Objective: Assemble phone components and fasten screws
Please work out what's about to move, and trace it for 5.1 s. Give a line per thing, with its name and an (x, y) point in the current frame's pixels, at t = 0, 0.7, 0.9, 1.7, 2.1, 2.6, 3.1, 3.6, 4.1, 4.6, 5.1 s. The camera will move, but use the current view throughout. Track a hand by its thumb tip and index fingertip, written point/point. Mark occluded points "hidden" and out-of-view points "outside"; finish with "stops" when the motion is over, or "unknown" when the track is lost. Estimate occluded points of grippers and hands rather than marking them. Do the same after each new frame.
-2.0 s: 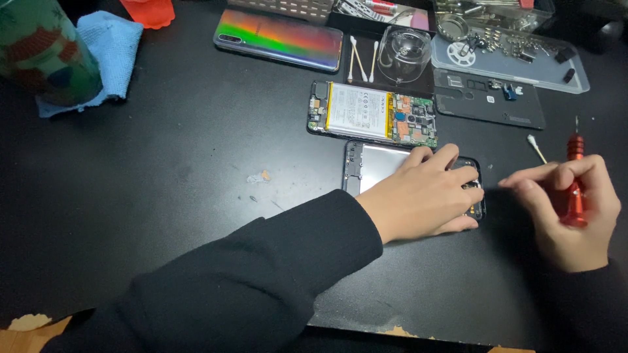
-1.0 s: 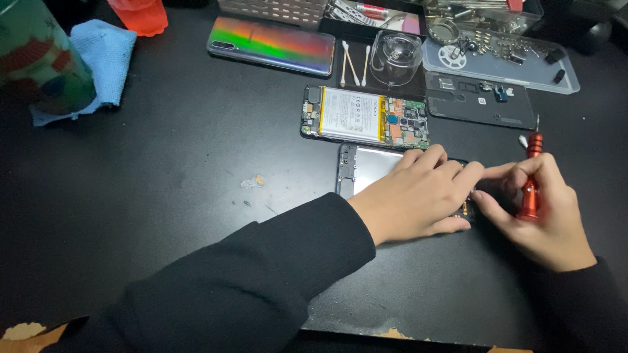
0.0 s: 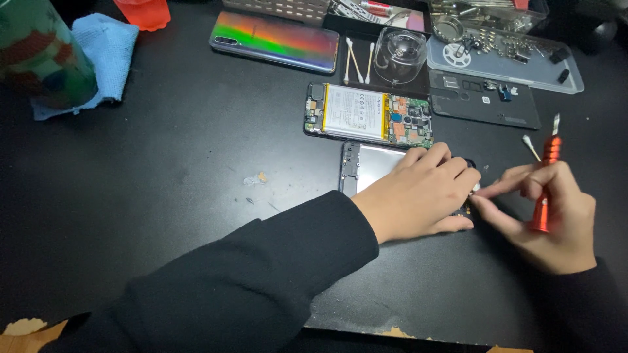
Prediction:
red precision screwdriver: (548, 176) (545, 170) (544, 166) (536, 158) (522, 150) (525, 156) (530, 155) (537, 160) (554, 156) (601, 151) (554, 171)
left hand: (470, 227)/(460, 186) (473, 227)/(464, 180) (473, 227)/(464, 183) (473, 231)/(460, 184) (473, 231)/(456, 184) (474, 233)/(457, 184) (473, 232)/(457, 186) (473, 231)/(460, 185) (475, 233)/(471, 182) (487, 236)/(461, 194) (481, 233)/(466, 192)
right hand: (475, 199)/(533, 204) (479, 199)/(533, 193) (470, 198)/(532, 187) (479, 204)/(532, 178) (481, 202)/(519, 171) (484, 212)/(525, 178) (479, 209)/(526, 175) (482, 208)/(530, 177) (500, 203)/(546, 169) (564, 148)/(594, 156) (505, 191)/(550, 186)

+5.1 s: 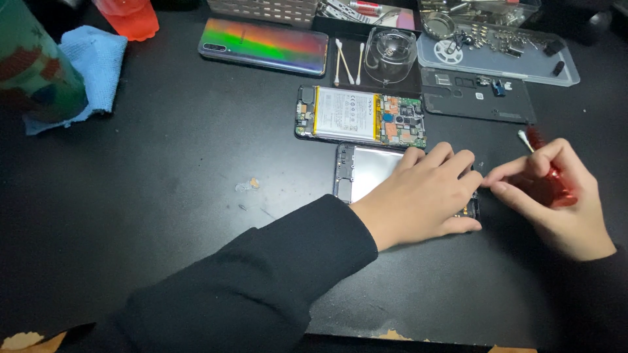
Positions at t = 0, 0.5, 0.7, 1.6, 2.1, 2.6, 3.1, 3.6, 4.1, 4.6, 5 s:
red precision screwdriver: (548, 165) (569, 161) (576, 159) (575, 91) (572, 90) (572, 91) (581, 90) (551, 144) (545, 148) stops
right hand: (500, 186)/(544, 179) (527, 170)/(559, 173) (540, 164)/(566, 170) (609, 69)/(596, 83) (588, 70)/(585, 82) (589, 70)/(586, 84) (609, 72)/(599, 80) (570, 119)/(563, 127) (555, 127)/(554, 132) stops

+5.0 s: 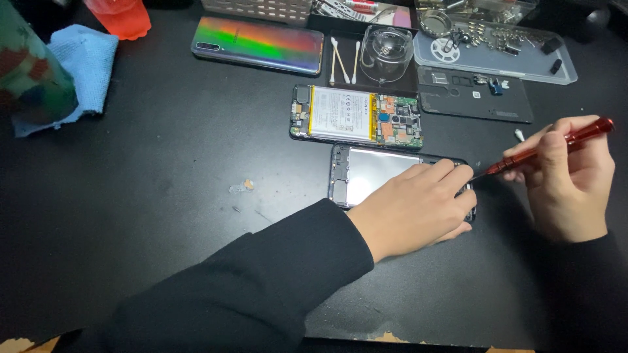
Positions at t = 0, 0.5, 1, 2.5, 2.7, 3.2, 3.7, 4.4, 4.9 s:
red precision screwdriver: (543, 150) (545, 153) (474, 138) (449, 141) (442, 141) (446, 140) (453, 145) (442, 140) (448, 140)
black phone frame with silver plate: (401, 183) (399, 186) (352, 184) (337, 190) stops
left hand: (466, 225)/(454, 202) (464, 228)/(452, 205) (417, 227)/(411, 198) (406, 228)/(405, 195) stops
right hand: (552, 129)/(552, 133) (539, 138)/(548, 146) (458, 139)/(472, 115) (428, 155)/(480, 121) (435, 148)/(472, 115) (429, 152)/(477, 117) (427, 164)/(484, 126) (443, 151)/(468, 115) (439, 151)/(489, 121)

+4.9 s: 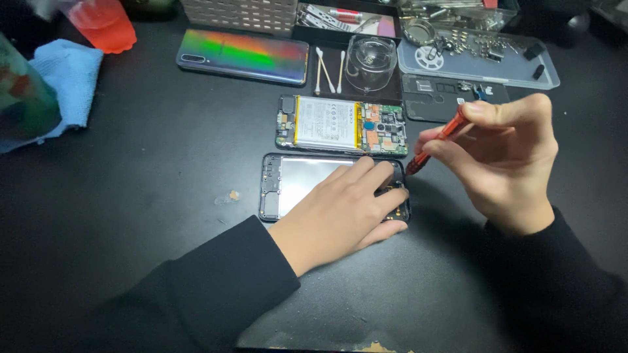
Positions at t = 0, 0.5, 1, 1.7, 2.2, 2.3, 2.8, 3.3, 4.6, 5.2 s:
red precision screwdriver: (438, 139) (435, 140) (563, 89) (551, 91) (531, 102) (500, 115) (483, 124) (495, 123) (518, 206) (524, 204)
left hand: (402, 227)/(397, 197) (402, 226)/(396, 196) (404, 228)/(395, 198) (399, 221)/(392, 200) (403, 224)/(390, 198) (403, 224)/(389, 198) (429, 268)/(442, 214) (470, 348)/(508, 322) (438, 245)/(426, 258) (431, 247)/(424, 257)
right hand: (430, 150)/(476, 119) (419, 142)/(470, 115) (584, 71)/(605, 76) (573, 72)/(610, 70) (551, 75)/(569, 73) (514, 87)/(549, 76) (486, 101)/(520, 88) (505, 96)/(540, 90) (529, 187)/(565, 168) (533, 182)/(573, 165)

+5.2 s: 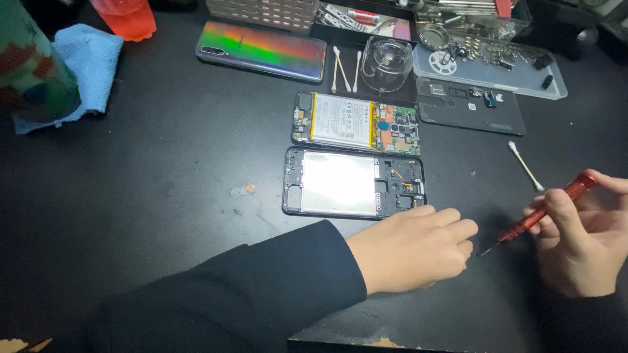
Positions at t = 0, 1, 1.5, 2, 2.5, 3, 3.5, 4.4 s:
red precision screwdriver: (540, 213) (545, 196) (481, 146) (477, 151) (476, 150) (480, 151) (479, 152) (476, 157)
left hand: (447, 251)/(440, 261) (441, 234)/(432, 211) (410, 225)/(410, 193) stops
right hand: (551, 192)/(591, 177) (562, 172)/(598, 161) (491, 123)/(527, 118) (486, 126)/(524, 119) (483, 126)/(523, 120) (490, 125)/(531, 122) (490, 125)/(531, 122) (474, 163)/(521, 128)

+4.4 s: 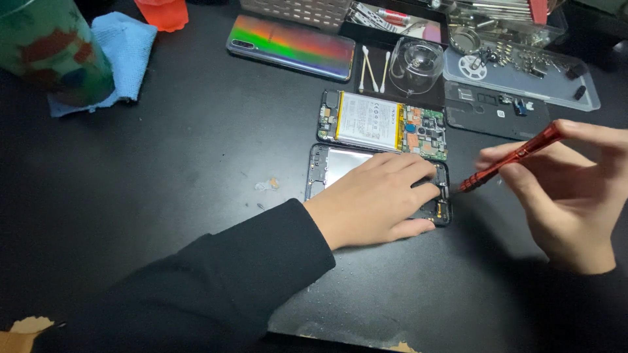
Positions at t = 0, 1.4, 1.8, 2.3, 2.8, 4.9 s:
red precision screwdriver: (507, 160) (502, 164) (500, 164) (500, 167) (496, 164) (619, 145)
right hand: (504, 166)/(559, 131) (495, 171)/(564, 146) (487, 175)/(553, 145) (489, 179)/(560, 154) (494, 175)/(547, 145) outside/(615, 123)

